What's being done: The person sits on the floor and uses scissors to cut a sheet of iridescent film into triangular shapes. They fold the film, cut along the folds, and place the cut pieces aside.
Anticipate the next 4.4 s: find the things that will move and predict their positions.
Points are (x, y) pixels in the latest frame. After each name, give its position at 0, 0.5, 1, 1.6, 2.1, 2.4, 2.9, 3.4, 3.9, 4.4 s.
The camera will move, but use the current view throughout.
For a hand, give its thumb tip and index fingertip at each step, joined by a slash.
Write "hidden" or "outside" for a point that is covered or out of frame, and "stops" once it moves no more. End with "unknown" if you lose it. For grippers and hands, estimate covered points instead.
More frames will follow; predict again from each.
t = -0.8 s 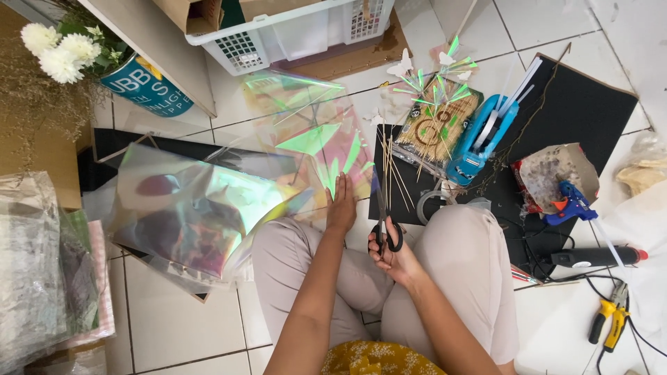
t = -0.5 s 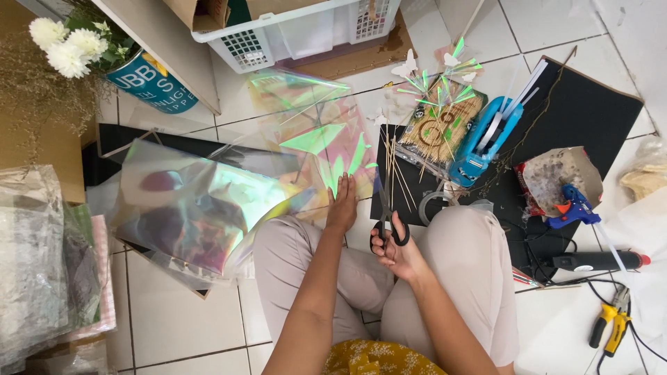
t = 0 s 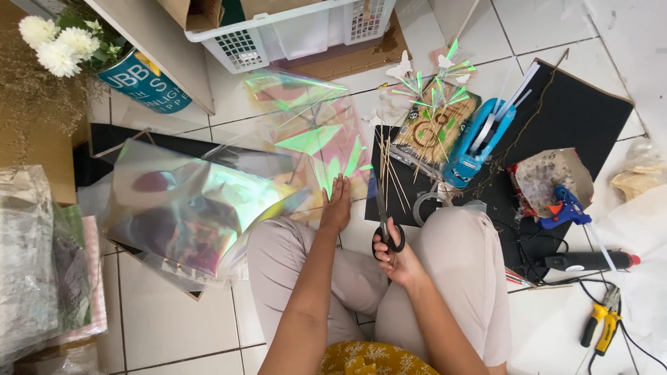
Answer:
right hand: (388, 216)/(375, 238) (385, 210)/(372, 233) (385, 210)/(372, 232) (386, 218)/(376, 240) (382, 212)/(373, 233) (382, 209)/(373, 230) (380, 209)/(371, 230) (379, 211)/(369, 232) (378, 210)/(370, 232) (379, 205)/(369, 226)

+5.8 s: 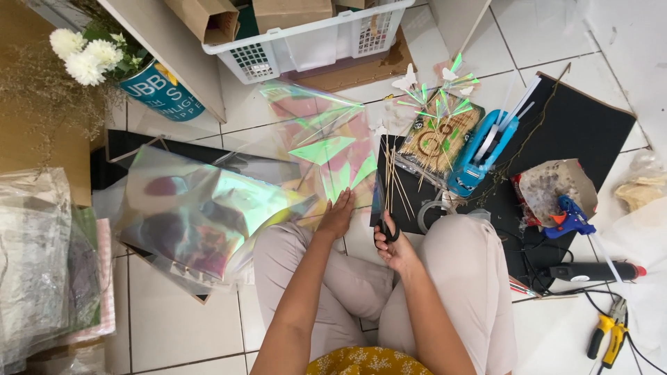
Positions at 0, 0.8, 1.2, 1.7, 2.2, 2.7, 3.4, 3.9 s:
left hand: (349, 214)/(353, 194) (358, 225)/(357, 205) (377, 221)/(361, 203) (353, 212)/(360, 197) (351, 211)/(359, 197) stops
right hand: (384, 208)/(375, 228) (382, 218)/(376, 237) (383, 223)/(378, 242) (381, 220)/(375, 239) (381, 217)/(375, 235) stops

